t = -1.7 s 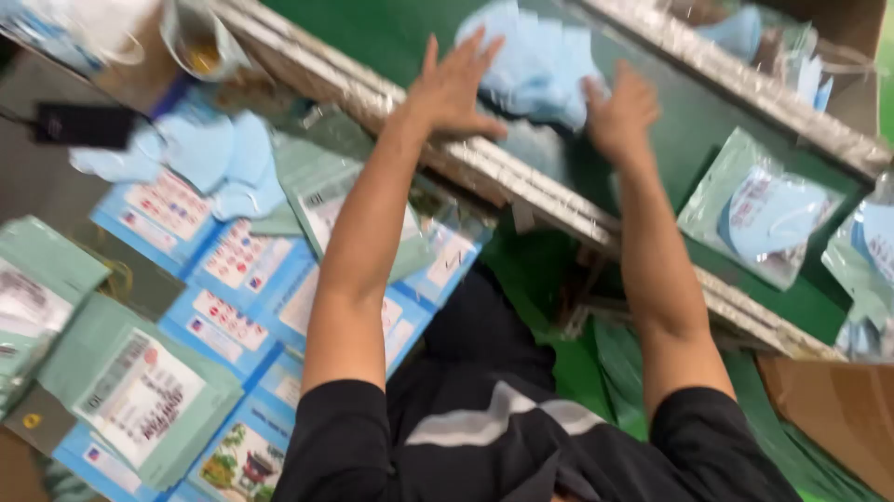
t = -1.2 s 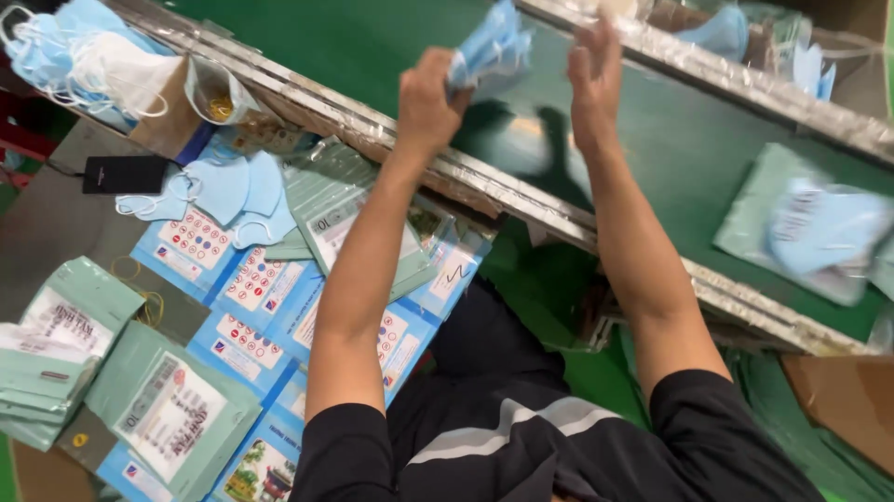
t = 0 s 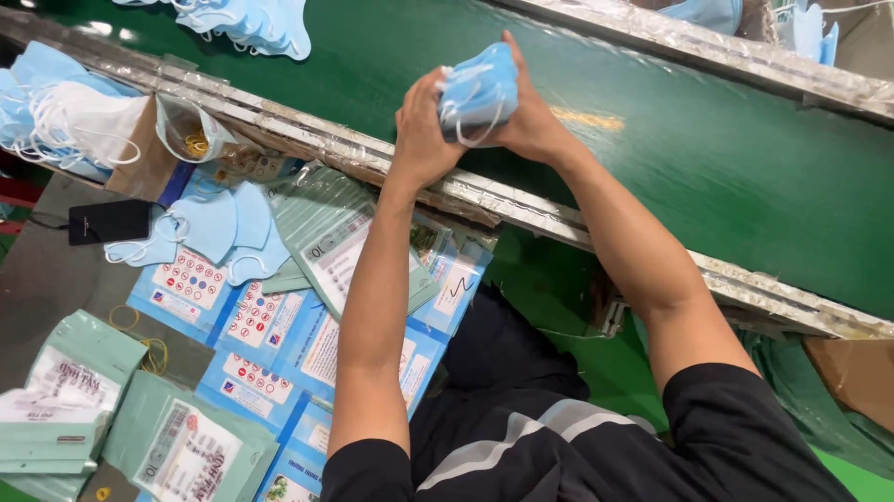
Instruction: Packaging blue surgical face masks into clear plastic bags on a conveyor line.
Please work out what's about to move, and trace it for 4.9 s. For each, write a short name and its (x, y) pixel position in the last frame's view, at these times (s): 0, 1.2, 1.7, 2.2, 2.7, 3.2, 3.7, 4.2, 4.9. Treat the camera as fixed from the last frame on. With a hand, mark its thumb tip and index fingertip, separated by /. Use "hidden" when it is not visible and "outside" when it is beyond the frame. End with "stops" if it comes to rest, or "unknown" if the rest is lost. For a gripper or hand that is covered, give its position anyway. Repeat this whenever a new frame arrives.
stack of blue face masks: (478, 92) (483, 81) (463, 115) (440, 151) (416, 191) (368, 322) (300, 326) (315, 325) (362, 309)
clear green printed plastic bag: (353, 257) (353, 257) (353, 257) (353, 257) (353, 257) (353, 257) (352, 247) (341, 242) (296, 283)
left hand: (483, 131)/(445, 71) (465, 115)/(424, 52) unknown
right hand: (466, 144)/(510, 28) (481, 116)/(482, 88) unknown

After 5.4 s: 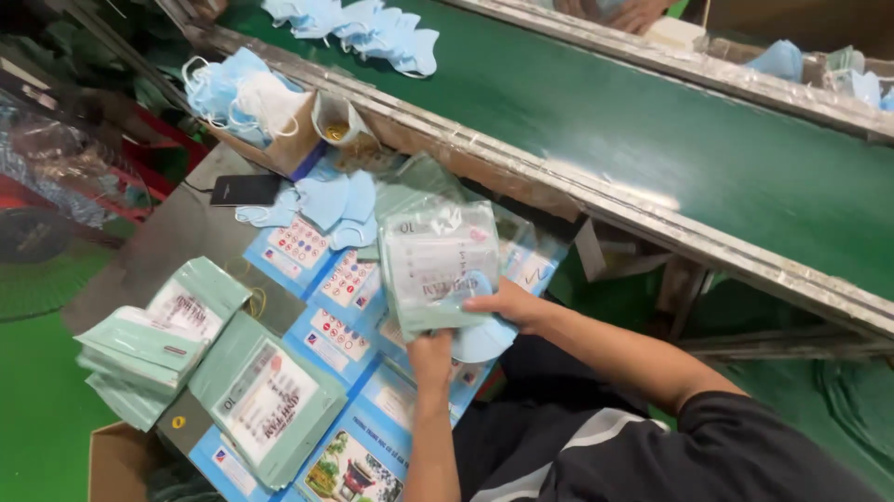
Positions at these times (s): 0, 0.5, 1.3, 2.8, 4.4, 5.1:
stack of blue face masks: (472, 323) (463, 282) hidden hidden outside outside
clear green printed plastic bag: (441, 265) (457, 255) (464, 323) (479, 334) outside outside
stack of blue face masks: (391, 38) (391, 38) (391, 38) (391, 38) (391, 38) (567, 117)
left hand: (446, 318)/(426, 300) (446, 316)/(443, 309) (449, 322)/(452, 319) (461, 331)/(460, 322) (495, 140)/(476, 105) (546, 151)/(506, 90)
right hand: (472, 294)/(457, 273) (461, 297)/(456, 277) (463, 300)/(457, 260) (483, 321)/(481, 313) (849, 296)/(862, 283) (592, 117)/(601, 120)

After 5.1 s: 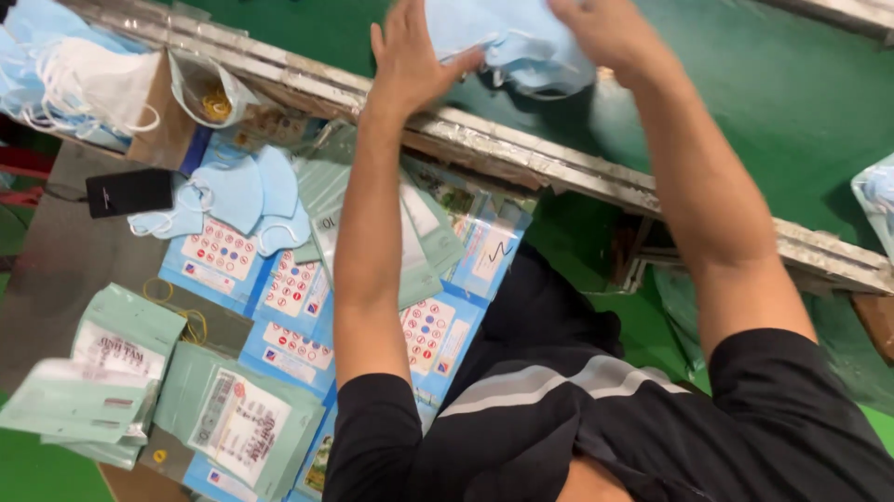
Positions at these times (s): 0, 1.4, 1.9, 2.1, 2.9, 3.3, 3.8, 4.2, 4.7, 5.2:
stack of blue face masks: (510, 39) outside (310, 219) (382, 288) (358, 333) (339, 342) (367, 328) (393, 311) (420, 335) (420, 332)
clear green printed plastic bag: (391, 240) (391, 240) (391, 240) (391, 240) (391, 240) (384, 264) (374, 260) (337, 317) (350, 360) (378, 293)
left hand: (492, 70)/outside (473, 66)/(442, 20) (317, 244)/(299, 227) (374, 307)/(355, 291) (379, 332)/(368, 322) (342, 350)/(324, 331) (367, 338)/(346, 317) (379, 317)/(377, 295) (389, 309)/(380, 297) (405, 312)/(398, 294)
right hand: (543, 10)/(555, 9) (513, 46)/(510, 14) (430, 310)/(395, 276) (407, 324)/(382, 286) (428, 299)/(412, 279) (440, 279)/(426, 265) (429, 270)/(426, 262) (405, 295)/(399, 281) (411, 308)/(400, 304) (412, 280)/(405, 255)

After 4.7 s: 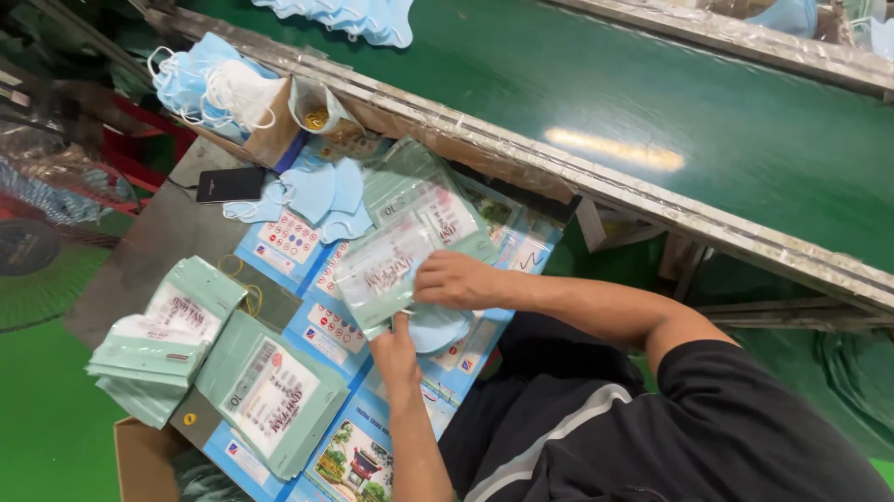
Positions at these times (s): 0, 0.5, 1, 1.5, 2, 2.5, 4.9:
stack of blue face masks: (433, 323) (439, 304) (414, 257) (434, 309) hidden hidden hidden
clear green printed plastic bag: (386, 273) (410, 241) (351, 280) (325, 378) (338, 412) (315, 450) hidden
left hand: (405, 308)/(398, 298) (420, 311)/(415, 295) (384, 321)/(395, 297) (414, 341)/(406, 333) (428, 345)/(412, 330) (417, 360)/(404, 358) (450, 26)/(437, 22)
right hand: (428, 301)/(418, 295) (431, 275)/(427, 256) (421, 304)/(419, 285) (413, 324)/(403, 295) (434, 337)/(407, 310) (432, 336)/(422, 321) (619, 116)/(623, 71)

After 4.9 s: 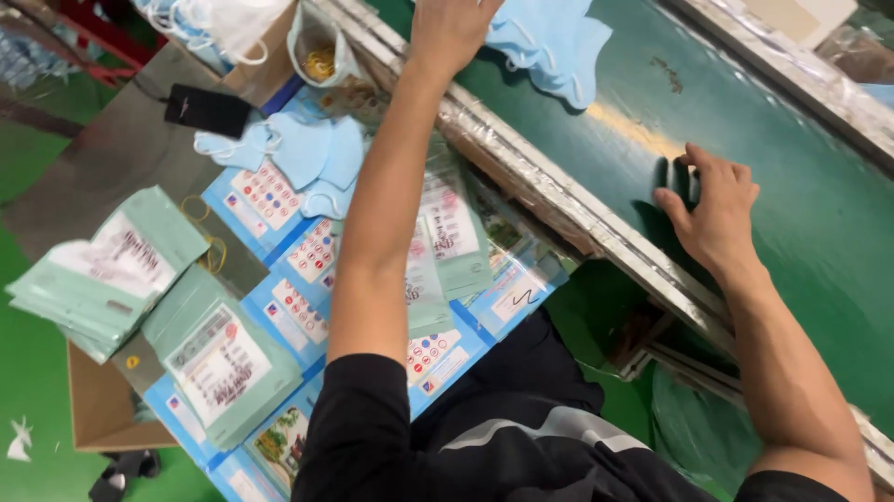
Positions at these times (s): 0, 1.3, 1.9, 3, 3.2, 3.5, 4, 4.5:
stack of blue face masks: (549, 42) (587, 138) (521, 213) (382, 329) (378, 331) (391, 344) (408, 296) (424, 308)
clear green printed plastic bag: (419, 279) (419, 279) (419, 279) (335, 306) (312, 325) (323, 317) (382, 266) (396, 326)
left hand: (515, 12)/outside (577, 174)/(559, 84) (507, 235)/(484, 202) (360, 334)/(371, 330) (361, 329)/(360, 328) (358, 337)/(358, 322) (392, 331)/(401, 318) (366, 343)/(372, 320)
right hand: (661, 195)/(687, 150) (570, 189)/(649, 81) (522, 237)/(528, 214) (396, 297)/(388, 294) (367, 298)/(364, 301) (369, 327)/(370, 282) (392, 326)/(396, 297) (397, 387)/(393, 362)

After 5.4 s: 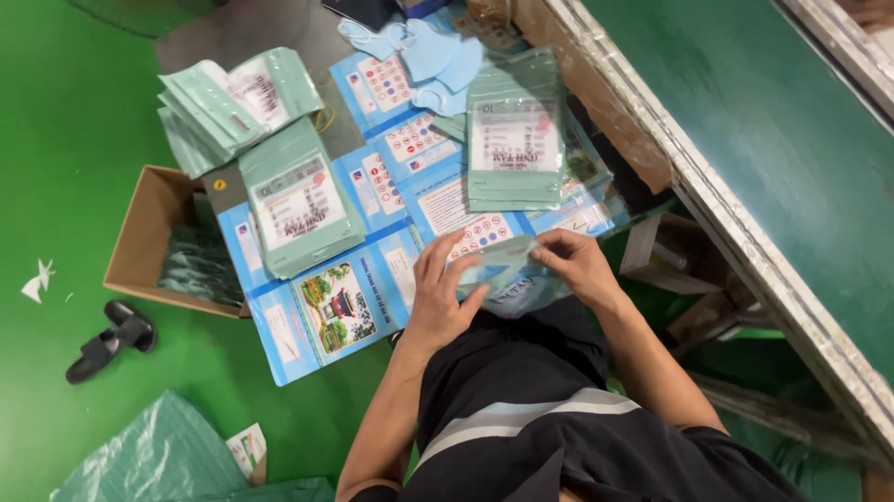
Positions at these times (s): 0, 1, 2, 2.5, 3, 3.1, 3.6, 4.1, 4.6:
stack of blue face masks: (514, 287) hidden (564, 228) (614, 248) hidden hidden hidden hidden hidden
clear green printed plastic bag: (511, 276) (565, 245) (564, 224) (621, 255) (818, 275) hidden hidden hidden hidden
left hand: (485, 288)/(481, 267) (560, 244)/(556, 235) (533, 212)/(544, 201) (555, 226)/(560, 213) (489, 327)/(482, 323) (483, 324)/(480, 318) (485, 326)/(485, 322) (518, 307)/(521, 288) (523, 297)/(551, 277)
right hand: (533, 254)/(531, 249) (573, 244)/(574, 234) (591, 206)/(596, 200) (677, 220)/(673, 225) unknown

